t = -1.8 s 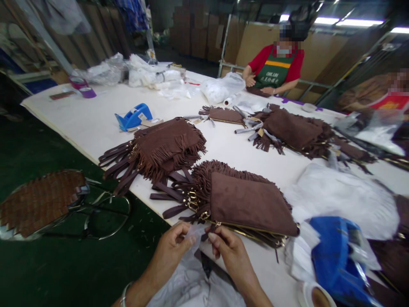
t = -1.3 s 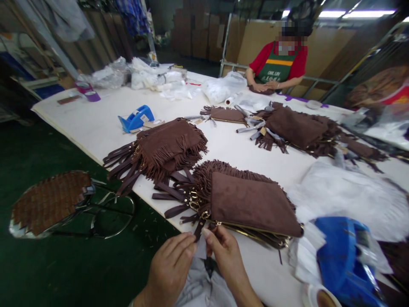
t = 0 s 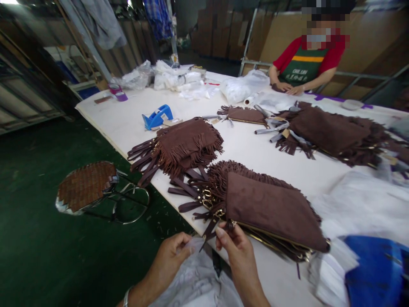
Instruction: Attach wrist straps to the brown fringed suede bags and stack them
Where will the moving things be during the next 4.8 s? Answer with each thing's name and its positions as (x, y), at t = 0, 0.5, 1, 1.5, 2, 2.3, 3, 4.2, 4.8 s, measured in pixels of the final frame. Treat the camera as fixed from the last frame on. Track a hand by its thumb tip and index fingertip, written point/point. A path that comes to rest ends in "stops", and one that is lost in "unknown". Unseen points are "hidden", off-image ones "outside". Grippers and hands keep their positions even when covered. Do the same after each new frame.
short clear plastic sleeve: (195, 246) (200, 248) (210, 245) (222, 243) (224, 238) (227, 241) (228, 238) (235, 239) (236, 238)
left hand: (196, 248)/(196, 249) (202, 251)/(202, 253) (214, 251)/(212, 253) (222, 236)/(223, 240) (224, 224)/(228, 222) (229, 223)/(231, 231) (227, 227)/(229, 225) (239, 222)/(239, 230) (240, 225)/(238, 230)
right hand: (220, 229)/(220, 227) (220, 230)/(220, 229) (219, 234)/(220, 234) (238, 225)/(235, 234) (241, 234)/(234, 238) (234, 237)/(229, 236) (241, 237)/(235, 239) (243, 232)/(240, 234) (245, 230)/(241, 233)

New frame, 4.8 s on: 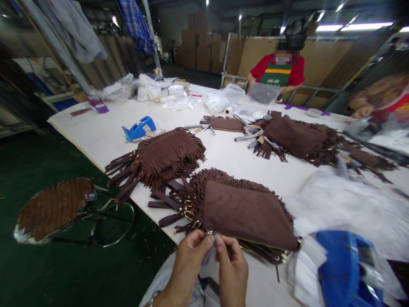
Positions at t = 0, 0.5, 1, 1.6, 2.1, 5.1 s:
short clear plastic sleeve: (210, 249) (211, 251) (209, 252) (207, 251) (210, 244) (207, 258)
right hand: (219, 239)/(217, 243) (217, 247)/(213, 241) (216, 242)/(214, 239) (214, 239)/(212, 244) (214, 240)/(212, 242) outside

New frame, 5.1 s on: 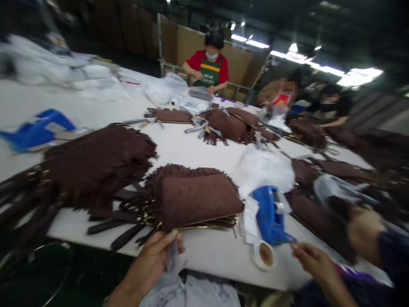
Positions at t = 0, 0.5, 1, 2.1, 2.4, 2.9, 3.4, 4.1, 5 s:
brown fringed suede bag: (199, 199) (196, 200) (191, 198) (191, 197) (191, 196) (190, 197) (190, 197) (192, 197) (197, 199)
short clear plastic sleeve: (173, 258) (167, 262) (161, 261) (161, 257) (161, 257) (161, 256) (162, 253) (166, 257) (164, 257)
left hand: (173, 237)/(175, 239) (169, 235)/(174, 241) (165, 236)/(169, 239) (167, 240)/(167, 241) (170, 240)/(167, 242) (167, 236)/(168, 242) (165, 233)/(167, 237) (166, 235)/(168, 237) (169, 237)/(172, 236)
right hand: (288, 246)/(293, 255) (204, 243)/(202, 244) (176, 233)/(171, 241) (176, 234)/(171, 237) (177, 232)/(171, 231) (178, 232)/(171, 231) (179, 234)/(170, 232) (182, 233)/(174, 234) (175, 233)/(179, 239)

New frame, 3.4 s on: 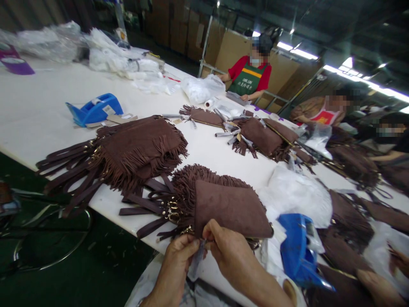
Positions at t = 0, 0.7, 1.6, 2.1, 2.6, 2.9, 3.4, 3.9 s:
brown fringed suede bag: (230, 209) (230, 209) (234, 212) stops
short clear plastic sleeve: (197, 260) (199, 265) (197, 265) (199, 265) (197, 264) (202, 256) (202, 271) (203, 269)
left hand: (201, 240)/(201, 243) (201, 242)/(201, 243) (203, 245)/(204, 244) (208, 248)/(209, 251) (207, 245)/(207, 246) (206, 246)/(205, 244) (206, 250)/(206, 246) (203, 247)/(205, 245)
right hand: (215, 246)/(207, 240) (215, 245)/(209, 244) (209, 242)/(212, 249) (204, 241)/(200, 252) (212, 245)/(208, 255) (199, 260)/(204, 249) (204, 257)/(195, 267) (200, 258)/(195, 268)

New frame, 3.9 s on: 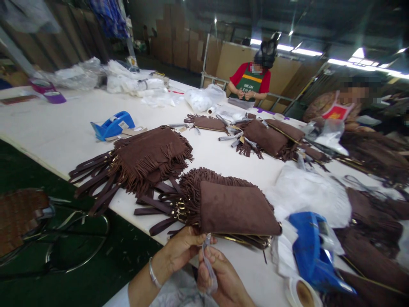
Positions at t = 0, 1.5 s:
right hand: (205, 250)/(201, 259) (208, 279)/(210, 285)

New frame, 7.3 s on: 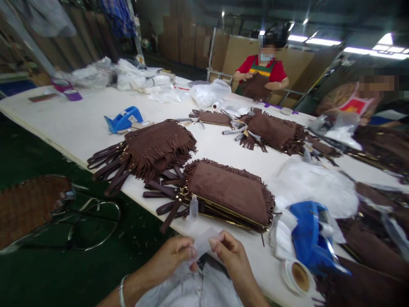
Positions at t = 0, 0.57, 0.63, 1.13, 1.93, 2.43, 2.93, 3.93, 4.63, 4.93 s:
long clear plastic sleeve: (203, 244) (186, 245) (186, 245) (170, 260) (148, 263) (151, 247) (143, 248) (139, 253) (157, 237) (157, 229)
left hand: (197, 254)/(194, 263) (172, 260)/(165, 273) (170, 260)/(164, 273) (147, 276)/(140, 290) (134, 273)/(130, 287) (150, 249)/(149, 253) (140, 248)/(144, 253) (142, 250)/(144, 258) (156, 236)/(164, 233) (156, 225)/(162, 230)
right hand: (214, 241)/(219, 250) (206, 230)/(211, 242) (207, 230)/(212, 242) (198, 235)/(202, 246) (169, 240)/(176, 247) (158, 240)/(168, 246) (166, 215)/(171, 217) (161, 219)/(163, 222) (163, 218)/(167, 225) (173, 203)/(172, 201)

